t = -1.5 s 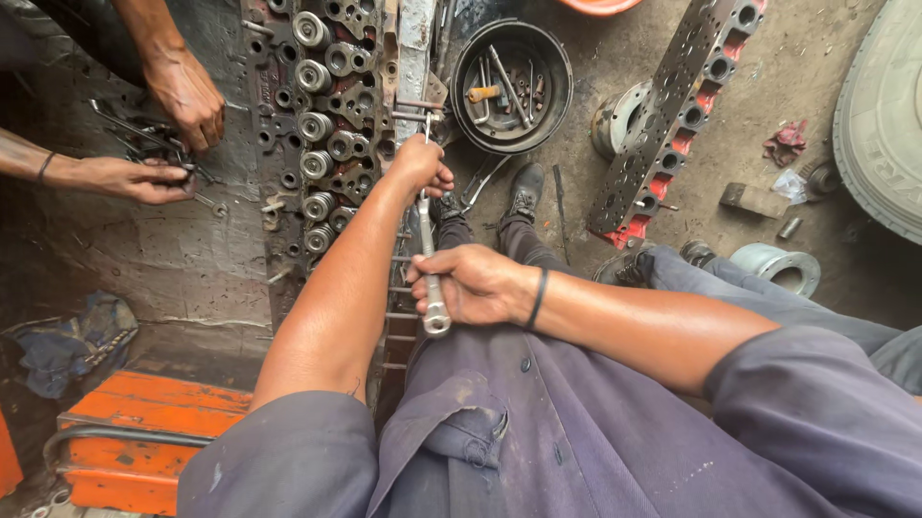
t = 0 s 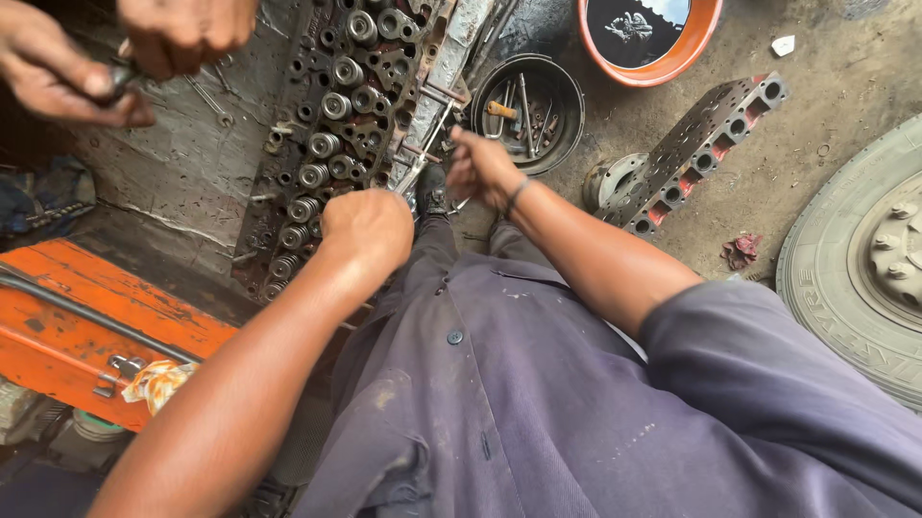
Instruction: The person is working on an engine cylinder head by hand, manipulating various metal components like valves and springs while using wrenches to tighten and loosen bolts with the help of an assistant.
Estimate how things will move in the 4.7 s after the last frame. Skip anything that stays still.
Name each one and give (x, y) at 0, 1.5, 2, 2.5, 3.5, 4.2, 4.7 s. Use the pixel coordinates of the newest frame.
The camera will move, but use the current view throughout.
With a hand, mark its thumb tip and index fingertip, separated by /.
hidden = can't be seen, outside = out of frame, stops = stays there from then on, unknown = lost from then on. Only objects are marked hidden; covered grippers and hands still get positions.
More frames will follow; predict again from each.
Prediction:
large ring spanner: (412, 173) (401, 189) (396, 191) (393, 200) (378, 221) (411, 82) (401, 84)
small open-end wrench: (452, 129) (428, 134) (425, 131) (434, 128) (443, 134) (446, 125) (448, 122)
left hand: (387, 230)/(383, 229) (388, 227)/(375, 221) (383, 239)/(372, 232) (386, 231)/(371, 238) (373, 252)/(360, 254) (401, 121)/(390, 116) (398, 123)/(388, 115)
right hand: (453, 129)/(452, 157) (417, 137)/(418, 143) (411, 140)/(414, 145) (419, 140)/(425, 137) (420, 143)/(423, 150) (435, 138)/(438, 135) (440, 126)/(449, 132)

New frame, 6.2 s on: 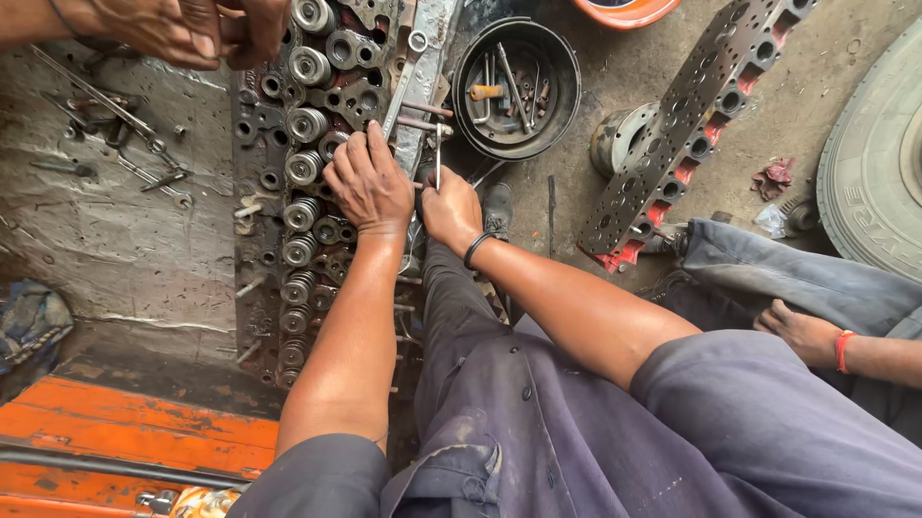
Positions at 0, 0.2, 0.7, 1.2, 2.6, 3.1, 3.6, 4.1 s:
right hand: (431, 188)/(432, 186) (431, 182)/(436, 175) (452, 180)/(459, 176) (427, 194)/(430, 197) (446, 192)/(449, 190) (433, 200)/(433, 204) (434, 180)/(438, 177) (444, 180)/(450, 189)

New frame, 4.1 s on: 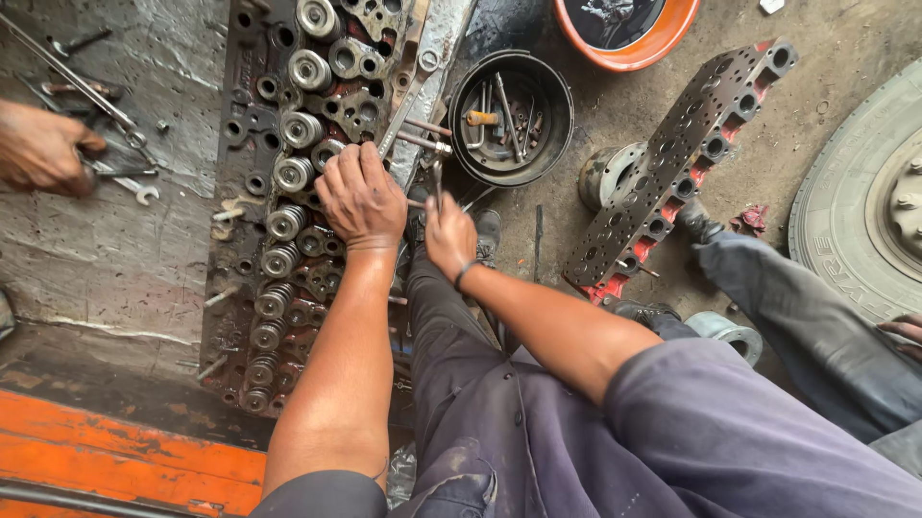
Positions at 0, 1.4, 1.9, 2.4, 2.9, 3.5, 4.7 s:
small open-end wrench: (438, 190) (435, 201) (433, 179) (434, 164) (441, 191) (436, 171) (441, 190)
right hand: (430, 199)/(435, 208) (428, 212)/(430, 212) (416, 174)/(410, 197) (415, 169)/(418, 176) (427, 195)/(424, 222) (419, 164)/(413, 187) (429, 171)/(426, 201)

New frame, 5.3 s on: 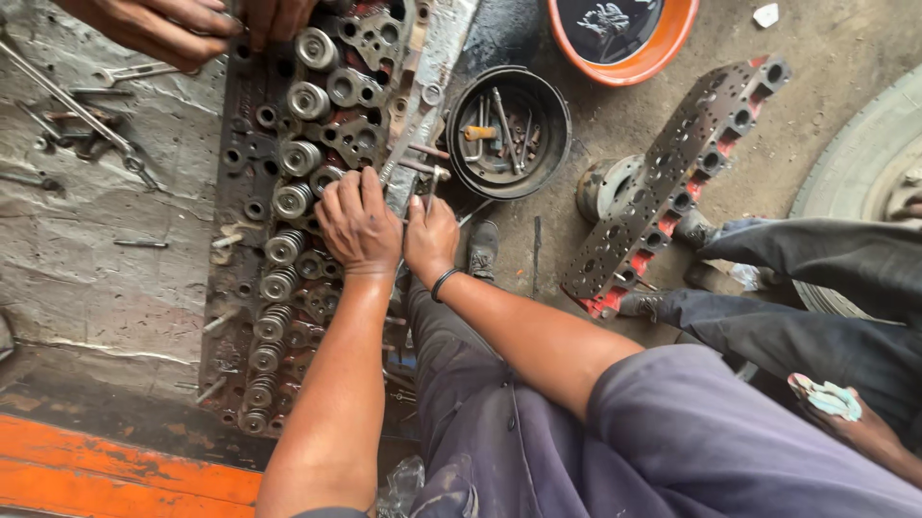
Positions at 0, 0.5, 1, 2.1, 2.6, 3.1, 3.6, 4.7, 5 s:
small open-end wrench: (431, 197) (438, 220) (443, 205) (431, 193) (440, 207) (436, 204) stops
right hand: (416, 198)/(417, 209) (430, 220)/(433, 231) (427, 203)/(424, 232) (416, 186)/(417, 196) (426, 208)/(426, 241) (420, 197)/(416, 225) (424, 192)/(429, 209) (420, 202)/(419, 234) (420, 190)/(412, 220)

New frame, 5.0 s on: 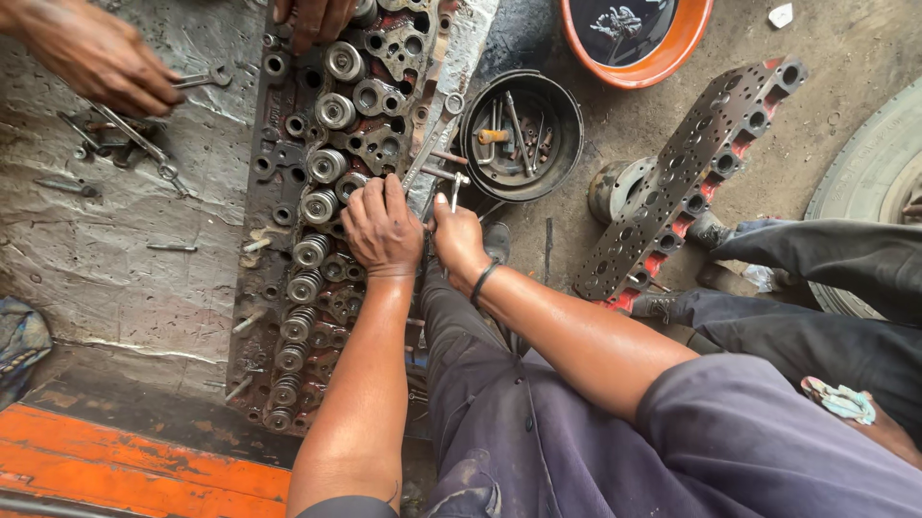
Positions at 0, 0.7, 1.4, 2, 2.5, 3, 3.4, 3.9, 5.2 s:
large ring spanner: (421, 160) (425, 155) (418, 153) (417, 157) (418, 153) (414, 146) (415, 142) (417, 151) (409, 136)
right hand: (439, 195)/(432, 225) (433, 188)/(434, 196) (441, 199)/(442, 233) (435, 212)/(440, 220) (428, 203)/(432, 203) (436, 200)/(439, 202) (442, 211)/(439, 233) (436, 192)/(429, 219) (431, 209)/(431, 236)

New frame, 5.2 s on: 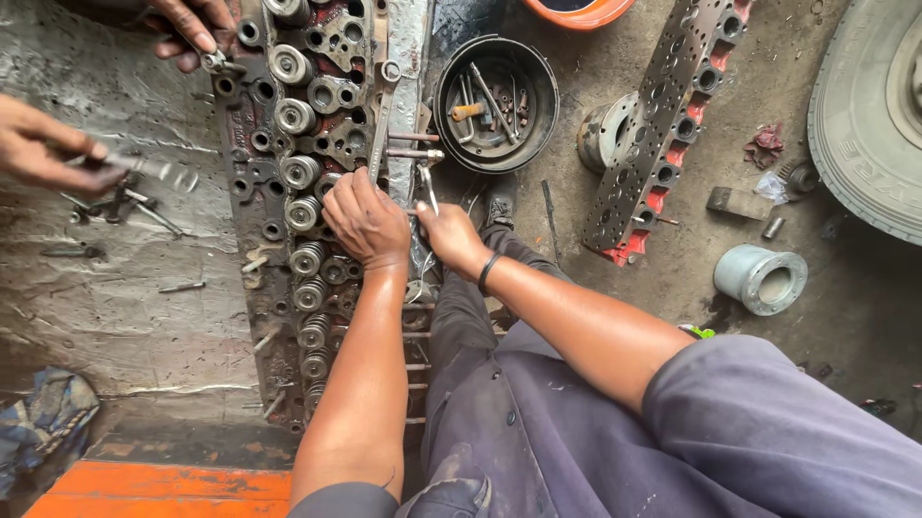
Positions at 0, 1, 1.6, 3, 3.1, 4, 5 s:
small open-end wrench: (431, 197) (434, 194) (433, 188) (431, 178) (441, 193) (428, 191) (436, 194)
right hand: (420, 205)/(426, 231) (424, 198)/(434, 206) (427, 193)/(435, 200) (424, 183)/(433, 193) (432, 198)/(443, 209) (417, 200)/(425, 208) (425, 202)/(429, 230)

